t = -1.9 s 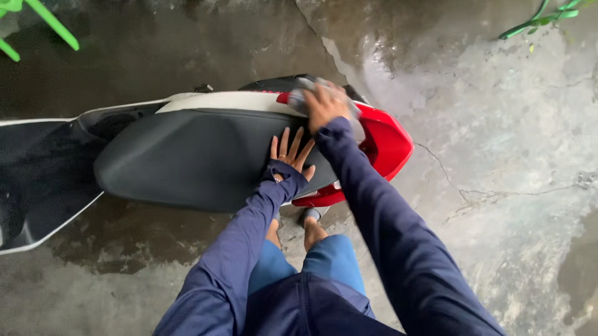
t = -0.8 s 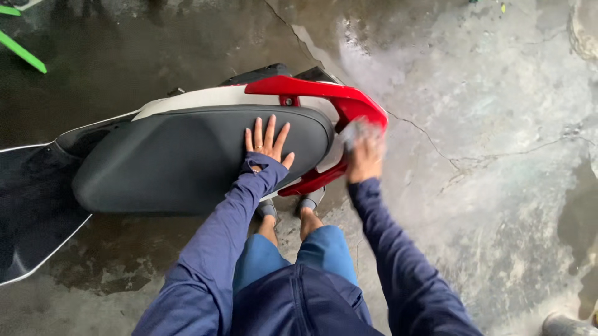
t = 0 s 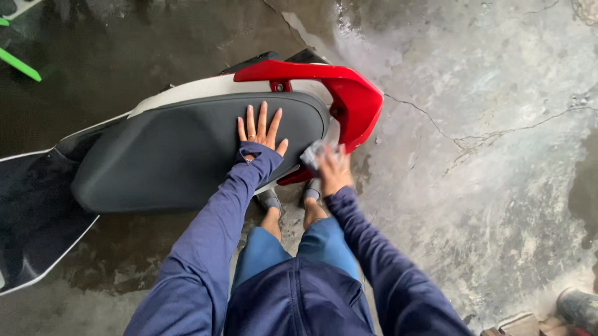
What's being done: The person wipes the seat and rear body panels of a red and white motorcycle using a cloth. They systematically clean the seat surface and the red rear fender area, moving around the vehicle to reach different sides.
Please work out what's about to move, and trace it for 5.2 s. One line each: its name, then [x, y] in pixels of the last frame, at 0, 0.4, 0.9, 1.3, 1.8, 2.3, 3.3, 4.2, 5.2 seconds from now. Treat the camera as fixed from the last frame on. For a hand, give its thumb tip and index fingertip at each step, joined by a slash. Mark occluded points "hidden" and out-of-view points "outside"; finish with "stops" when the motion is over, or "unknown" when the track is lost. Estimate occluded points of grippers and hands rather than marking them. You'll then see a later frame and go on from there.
gray cleaning cloth: [320, 155] [316, 162] [339, 78] [298, 56] [279, 54] [279, 62] [306, 72] [330, 63] [264, 59]
left hand: [285, 143]/[280, 110] [283, 141]/[280, 110] [366, 104]/[366, 78] [317, 70]/[322, 47] [268, 22]/[268, 36] [293, 81]/[297, 55] [317, 97]/[323, 67] [356, 79]/[354, 58] [281, 73]/[275, 55]
right hand: [325, 167]/[314, 153] [320, 174]/[315, 159] [370, 110]/[382, 85] [360, 119]/[376, 96] [363, 119]/[378, 94] [362, 119]/[377, 94] [359, 118]/[375, 93] [369, 122]/[374, 95] [366, 123]/[375, 93]

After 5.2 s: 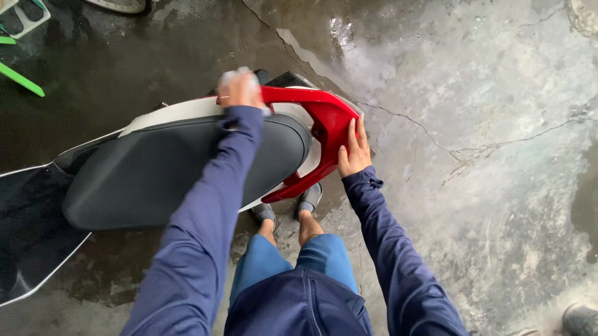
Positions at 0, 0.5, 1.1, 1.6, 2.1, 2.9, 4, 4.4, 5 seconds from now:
gray cleaning cloth: [241, 86] [344, 111] [332, 145] [348, 132] [313, 182] [341, 139] [343, 118] [333, 134] [341, 145]
left hand: [259, 99]/[251, 82] [327, 93]/[343, 93] [274, 151]/[277, 126] stops
right hand: [341, 147]/[349, 118] [321, 134]/[332, 107] [318, 160]/[324, 138] [339, 140]/[343, 120] [293, 187]/[309, 169] [326, 145]/[335, 128] [322, 129]/[336, 105] [315, 154]/[322, 124] [328, 145]/[348, 131]

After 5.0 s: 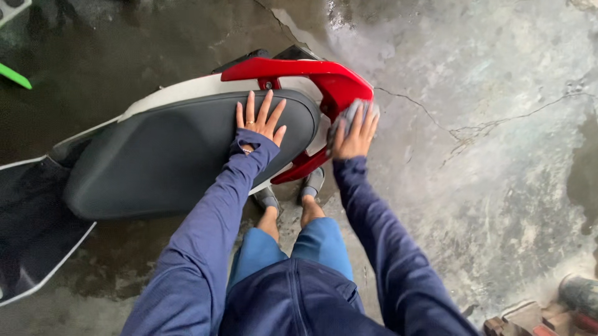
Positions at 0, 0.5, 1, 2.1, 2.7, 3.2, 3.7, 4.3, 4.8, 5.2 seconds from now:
gray cleaning cloth: [352, 120] [304, 168] [349, 122] [357, 97] [313, 162] [346, 129] [354, 102] [336, 69] [305, 63] [277, 65]
left hand: [283, 128]/[285, 100] [283, 127]/[284, 100] [283, 128]/[285, 100] [283, 128]/[285, 101] [283, 127]/[284, 100] [283, 127]/[285, 101] [283, 126]/[284, 99] [358, 108]/[362, 71] [324, 76]/[328, 63] [285, 87]/[298, 60]
right hand: [339, 121]/[360, 105] [293, 168]/[316, 156] [340, 122]/[354, 105] [339, 101]/[350, 78] [304, 162]/[326, 148] [337, 128]/[355, 114] [338, 103]/[351, 82] [377, 75]/[378, 50] [354, 102]/[374, 78] [353, 103]/[374, 79]

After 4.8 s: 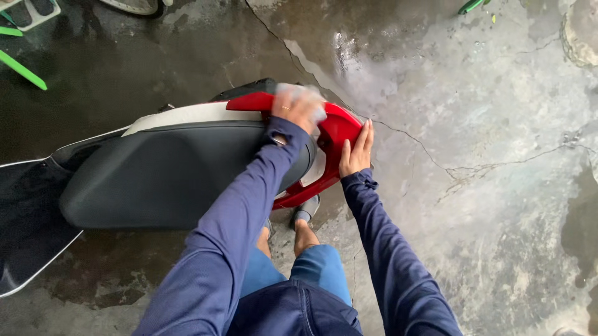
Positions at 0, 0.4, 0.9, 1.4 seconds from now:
gray cleaning cloth: [302, 100] [276, 98] [240, 99] [281, 152]
left hand: [319, 113]/[324, 102] [282, 118]/[296, 96] [249, 103]/[251, 86] [266, 144]/[271, 121]
right hand: [346, 140]/[367, 121] [345, 140]/[367, 121] [342, 143]/[365, 123] [309, 157]/[311, 140]

